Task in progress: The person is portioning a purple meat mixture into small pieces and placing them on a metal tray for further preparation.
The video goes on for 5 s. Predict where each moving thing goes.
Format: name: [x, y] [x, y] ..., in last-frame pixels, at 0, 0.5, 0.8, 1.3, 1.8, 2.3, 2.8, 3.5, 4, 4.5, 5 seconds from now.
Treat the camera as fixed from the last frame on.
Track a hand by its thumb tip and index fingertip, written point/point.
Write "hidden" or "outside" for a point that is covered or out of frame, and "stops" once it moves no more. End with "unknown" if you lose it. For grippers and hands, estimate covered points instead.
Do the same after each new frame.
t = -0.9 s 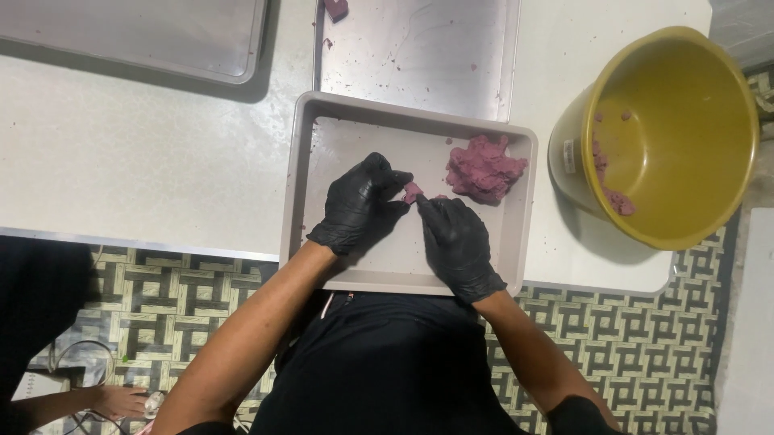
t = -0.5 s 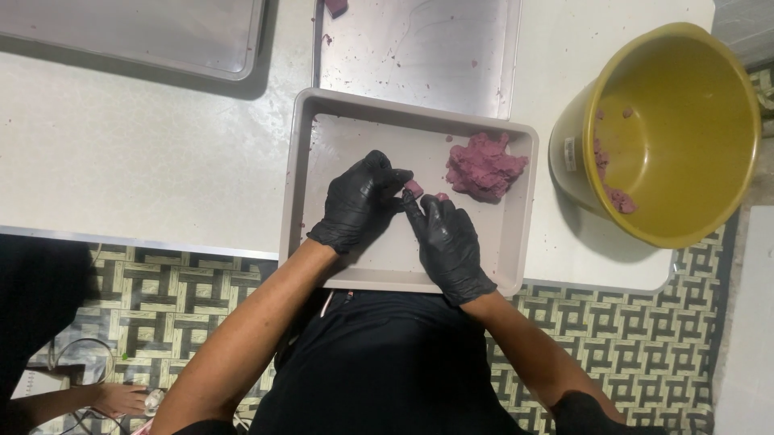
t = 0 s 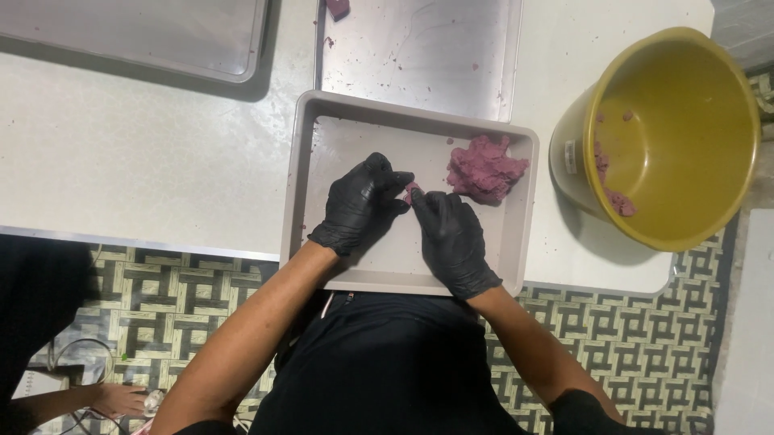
left hand: [404, 208]/[408, 186] [406, 208]/[407, 184] [411, 209]/[408, 183] [413, 201]/[408, 180] [410, 210]/[406, 181] [409, 205]/[402, 191] [397, 204]/[397, 200] [401, 204]/[393, 200] [405, 204]/[392, 198] [407, 200]/[405, 187] [401, 201]/[406, 184]
right hand: [425, 213]/[417, 195] [435, 206]/[426, 188] [429, 209]/[432, 187] [433, 202]/[437, 181] [426, 204]/[429, 198] [429, 205]/[423, 181] [429, 201]/[418, 179] [430, 216]/[409, 189] [433, 205]/[420, 181] [435, 213]/[413, 180] [434, 205]/[411, 175]

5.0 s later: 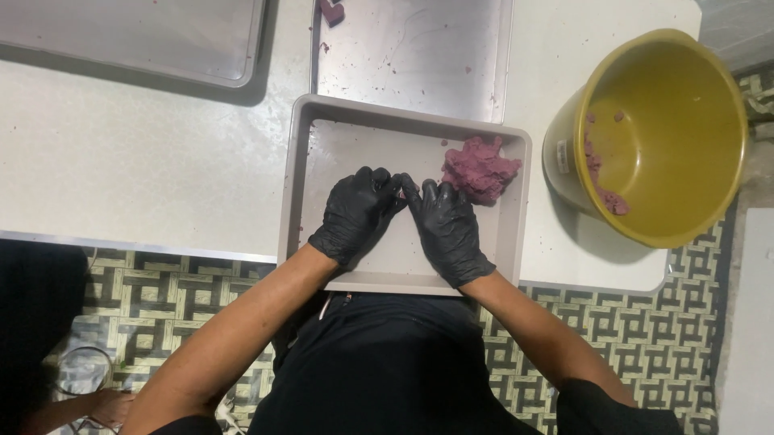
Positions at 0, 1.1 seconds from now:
right hand: [430, 206]/[406, 177] [413, 186]/[412, 165]

